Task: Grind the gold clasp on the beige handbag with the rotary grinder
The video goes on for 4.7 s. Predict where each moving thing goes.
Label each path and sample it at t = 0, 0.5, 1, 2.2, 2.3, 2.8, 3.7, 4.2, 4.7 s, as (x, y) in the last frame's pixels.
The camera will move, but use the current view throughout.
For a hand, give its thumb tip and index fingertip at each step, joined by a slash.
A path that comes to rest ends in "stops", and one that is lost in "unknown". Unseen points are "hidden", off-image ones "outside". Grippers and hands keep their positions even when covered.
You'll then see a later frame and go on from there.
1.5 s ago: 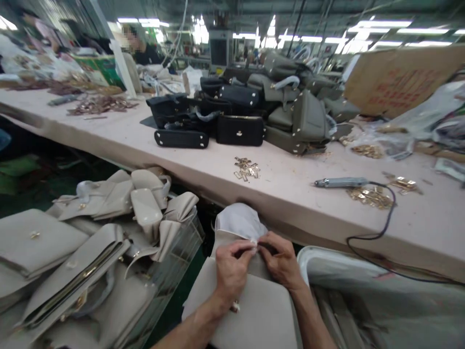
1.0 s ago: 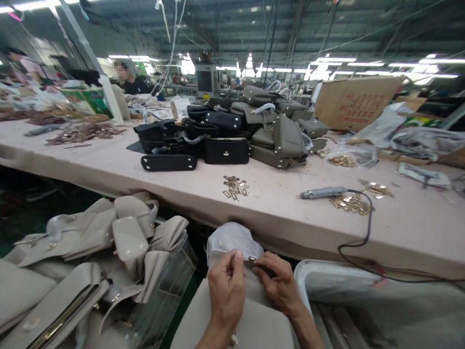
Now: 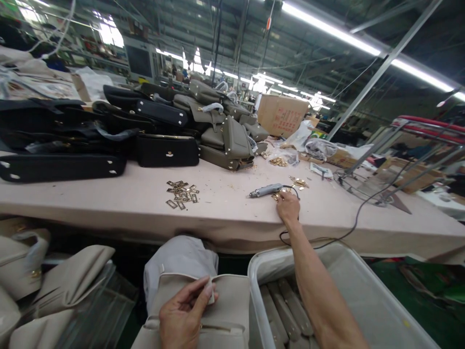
beige handbag: (203, 322) (200, 333) (200, 347) outside outside outside outside outside outside
gold clasp: hidden hidden hidden (204, 295) (202, 295) (198, 302) (199, 294) (199, 290) (207, 280)
left hand: (214, 287)/(208, 279) (214, 293)/(208, 283) (211, 301)/(206, 288) (207, 301)/(207, 291) (206, 304)/(207, 291) (203, 311)/(207, 293) (197, 310)/(200, 311) (207, 296)/(212, 285) (212, 280)/(216, 292)

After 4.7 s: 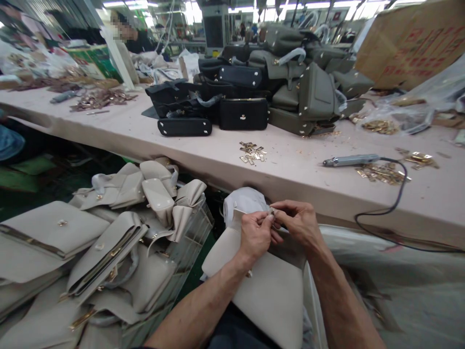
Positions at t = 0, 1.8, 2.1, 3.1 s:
beige handbag: (260, 276) hidden (256, 267) (260, 267)
gold clasp: (272, 213) hidden (267, 210) (293, 175)

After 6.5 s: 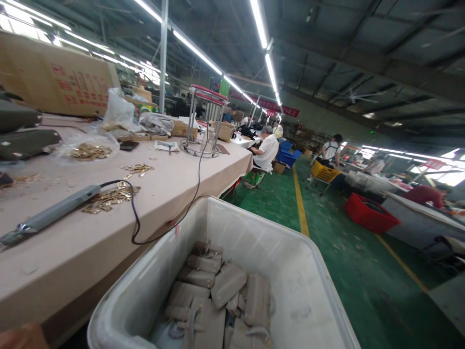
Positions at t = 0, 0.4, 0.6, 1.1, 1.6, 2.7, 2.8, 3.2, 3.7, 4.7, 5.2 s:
grey corded rotary grinder: (54, 213) (54, 213) (54, 213) (54, 213) (54, 213) (54, 213) (54, 213) (54, 213) (54, 213) (72, 208) (79, 206)

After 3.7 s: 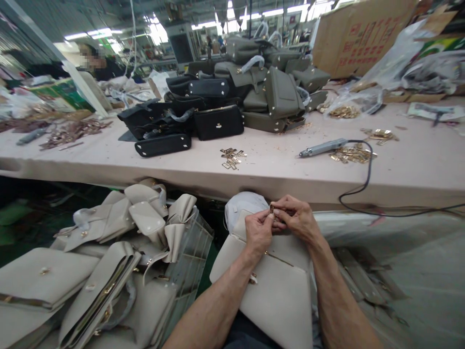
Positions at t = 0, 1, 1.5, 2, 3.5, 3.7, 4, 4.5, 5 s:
beige handbag: (265, 278) (256, 256) (257, 258) (254, 260) (267, 227) (266, 228) (267, 231) stops
gold clasp: (272, 210) (265, 208) (266, 209) (261, 211) (263, 202) stops
left hand: (278, 212)/(281, 212) (269, 209)/(272, 216) (268, 211)/(271, 216) (264, 211)/(267, 216) (267, 201)/(269, 208) stops

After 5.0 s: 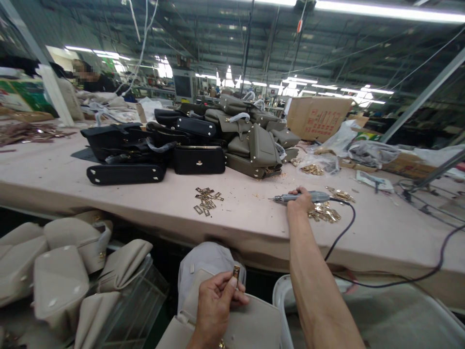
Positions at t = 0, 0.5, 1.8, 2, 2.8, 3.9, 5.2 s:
beige handbag: (236, 326) outside outside outside outside outside (225, 332)
gold clasp: (236, 272) (236, 271) (237, 273) (237, 276) (240, 282) (243, 274) (242, 270)
grey corded rotary grinder: (302, 198) (311, 210) (283, 268) (275, 267) (287, 273) (315, 207) (301, 197)
left hand: (240, 276)/(242, 278) (242, 273)/(243, 281) (241, 281)/(245, 289) (241, 284)/(245, 294) (241, 287)/(246, 297) (246, 282)/(248, 286) (246, 275)/(247, 282)
right hand: (301, 186)/(306, 193) (309, 198)/(313, 202) (259, 248)/(266, 253) (244, 253)/(253, 256) (256, 273)/(264, 264) (316, 193)/(321, 199) (300, 186)/(305, 192)

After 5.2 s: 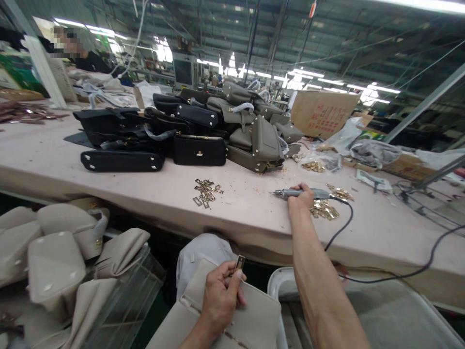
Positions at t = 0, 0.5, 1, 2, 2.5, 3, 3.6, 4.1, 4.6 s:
beige handbag: (222, 322) (223, 325) (223, 328) (223, 331) outside outside outside stops
gold clasp: (240, 263) (240, 264) (240, 265) (240, 266) (246, 269) (253, 272) (241, 271) (239, 272) (237, 275)
grey corded rotary grinder: (302, 194) (301, 193) (302, 194) (303, 195) (317, 222) (348, 282) (306, 303) (297, 301) (279, 289)

